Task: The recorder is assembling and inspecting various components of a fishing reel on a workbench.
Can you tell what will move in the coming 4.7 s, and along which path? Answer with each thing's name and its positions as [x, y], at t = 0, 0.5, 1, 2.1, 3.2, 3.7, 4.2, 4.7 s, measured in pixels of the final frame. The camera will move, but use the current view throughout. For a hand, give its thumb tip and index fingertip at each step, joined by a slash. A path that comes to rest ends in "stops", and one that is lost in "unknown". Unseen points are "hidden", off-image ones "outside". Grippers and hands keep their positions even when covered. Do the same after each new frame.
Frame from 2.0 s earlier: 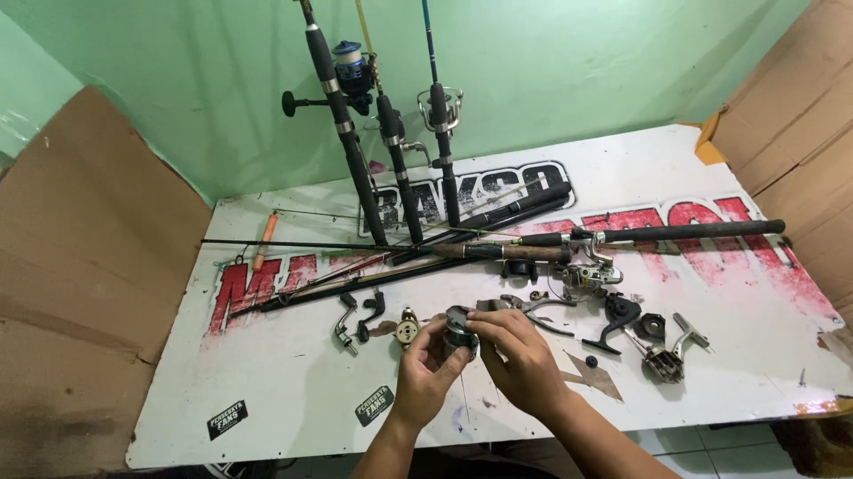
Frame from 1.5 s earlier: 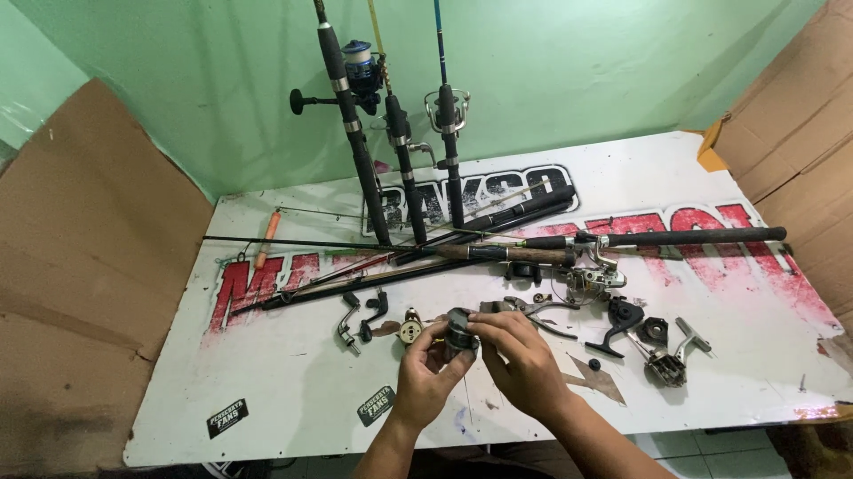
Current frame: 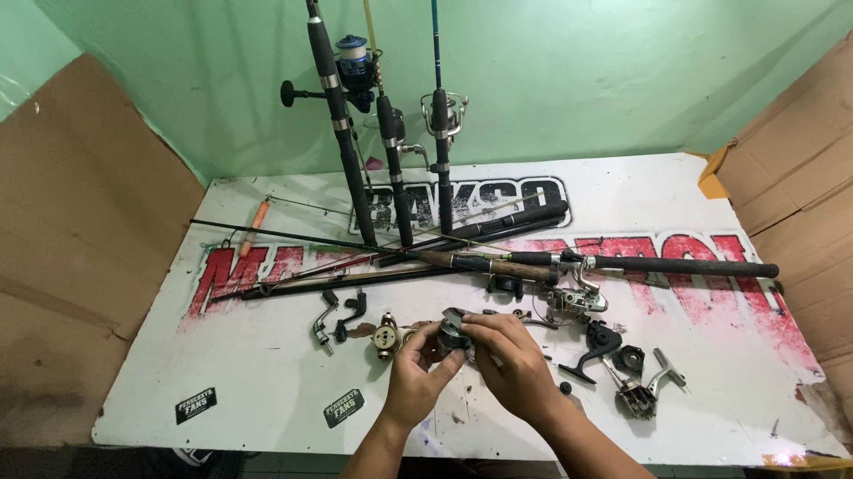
dark metal reel spool: [453, 338] [443, 318] [436, 303] [429, 324] [427, 341] stops
small gray sandpaper piece: [452, 317] [443, 295] [433, 282] [428, 306] [427, 320] stops
left hand: [460, 357]/[457, 328] [450, 335]/[448, 306] [443, 319]/[441, 295] [437, 342]/[434, 314] [435, 365]/[431, 334] [430, 362]/[431, 334] [434, 363]/[430, 331] [426, 365]/[428, 331]
right hand: [473, 344]/[463, 329] [464, 324]/[454, 308] [451, 308]/[445, 292] [447, 330]/[437, 319] [444, 354]/[434, 335] stops

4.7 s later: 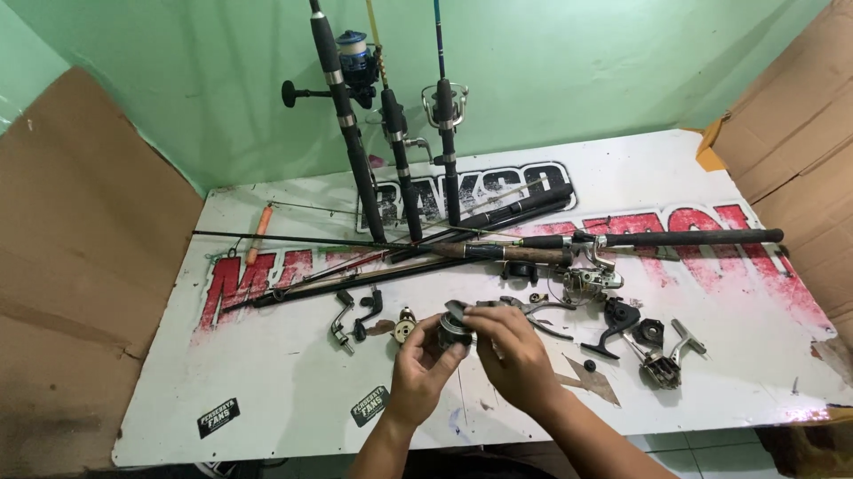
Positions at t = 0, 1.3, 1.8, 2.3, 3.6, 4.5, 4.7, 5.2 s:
right hand: [477, 334]/[466, 320] [472, 348]/[462, 336] [472, 343]/[464, 334] [473, 337]/[465, 321] [471, 343]/[460, 328] [468, 343]/[457, 336] [475, 333]/[462, 327] [468, 341]/[455, 336]

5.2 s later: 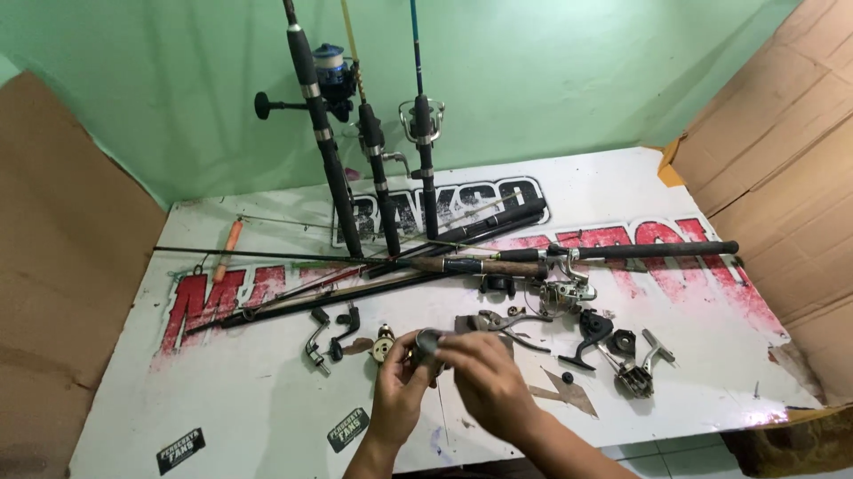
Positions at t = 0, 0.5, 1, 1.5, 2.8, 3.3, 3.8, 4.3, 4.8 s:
dark metal reel spool: [426, 347] [427, 350] [429, 350] [431, 345] [439, 341] [443, 342] [438, 355] [441, 344] [439, 356]
small gray sandpaper piece: [432, 339] [431, 342] [434, 342] [439, 338] [453, 334] [453, 334] [453, 335] [453, 324] [443, 328]
left hand: [431, 367]/[429, 337] [431, 362]/[431, 336] [429, 365]/[430, 333] [427, 362]/[431, 333] [434, 358]/[435, 331] [432, 364]/[435, 333] [427, 354]/[444, 339] [431, 361]/[437, 322] [450, 372]/[443, 337]
right hand: [452, 361]/[439, 356] [449, 371]/[438, 360] [451, 367]/[441, 357] [452, 365]/[442, 353] [465, 360]/[455, 345] [471, 341]/[455, 332] [456, 358]/[455, 358] [465, 358]/[459, 324] [458, 354]/[448, 339]

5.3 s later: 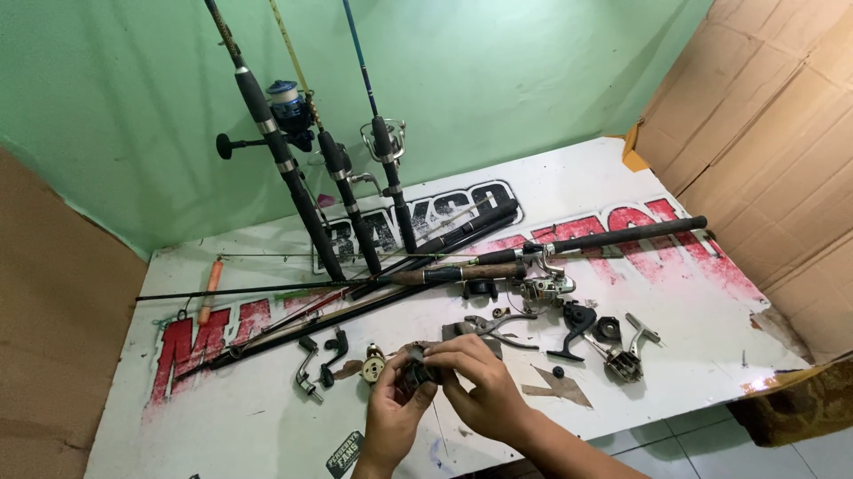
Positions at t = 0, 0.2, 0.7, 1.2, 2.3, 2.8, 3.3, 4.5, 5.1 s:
small gray sandpaper piece: [416, 353] [413, 361] [422, 349] [421, 346] [421, 353] [421, 347] [419, 345] [413, 373] [410, 366]
right hand: [440, 377]/[425, 365] [440, 388]/[423, 377] [445, 378]/[435, 364] [442, 373]/[432, 358] [436, 379]/[427, 372] [437, 373]/[426, 360] [440, 361]/[422, 360] [444, 402]/[426, 391] [432, 396]/[420, 385]

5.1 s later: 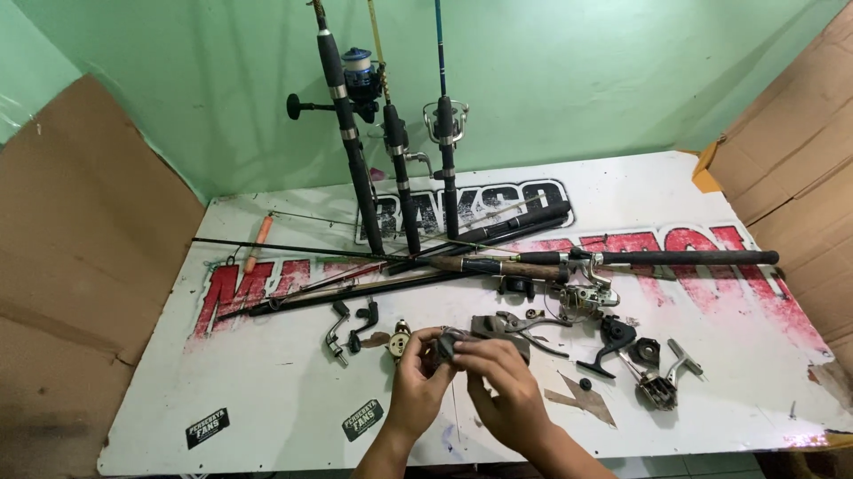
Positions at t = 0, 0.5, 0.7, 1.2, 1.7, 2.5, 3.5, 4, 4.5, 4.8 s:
small gray sandpaper piece: [448, 342] [451, 338] [451, 337] [448, 334] [451, 334] [454, 335] [453, 338] [470, 325] [469, 335] [466, 337]
left hand: [455, 362]/[449, 335] [454, 359]/[445, 334] [453, 362]/[448, 335] [444, 356]/[444, 326] [445, 357]/[453, 332] [435, 351]/[456, 337] [451, 358]/[454, 336] [464, 360]/[465, 339] [470, 366]/[462, 346] [472, 369]/[461, 347]
right hand: [466, 375]/[456, 362] [466, 377]/[454, 364] [463, 377]/[454, 363] [464, 370]/[453, 357] [467, 364]/[456, 350] [474, 364]/[458, 349] [472, 371]/[459, 355] [479, 362]/[481, 335] [486, 365]/[471, 345] [487, 367]/[471, 342]

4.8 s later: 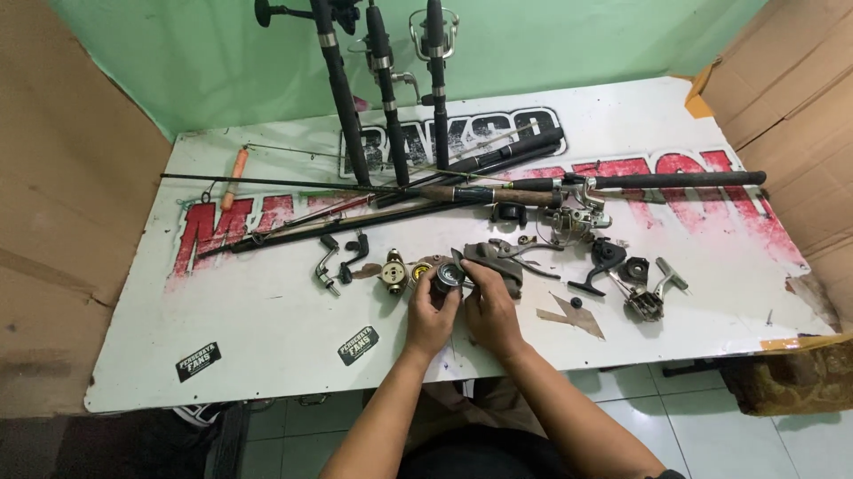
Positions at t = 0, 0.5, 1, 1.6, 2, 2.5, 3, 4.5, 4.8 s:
small gray sandpaper piece: [457, 258] [462, 262] [462, 273] [460, 277] [454, 274] [454, 273] [452, 278] [460, 261] hidden
left hand: [462, 290]/[452, 270] [460, 291]/[451, 272] [466, 295]/[459, 274] [466, 294]/[453, 277] [466, 291]/[450, 278] [464, 290]/[446, 269] [459, 289]/[447, 274] [468, 276]/[457, 257] [469, 273]/[453, 253]
right hand: [477, 287]/[462, 261] [476, 290]/[466, 271] [477, 292]/[463, 280] [477, 294]/[461, 283] [470, 293]/[455, 279] [470, 293]/[453, 281] [466, 296]/[448, 288] [477, 283]/[458, 273] [522, 258]/[525, 235]

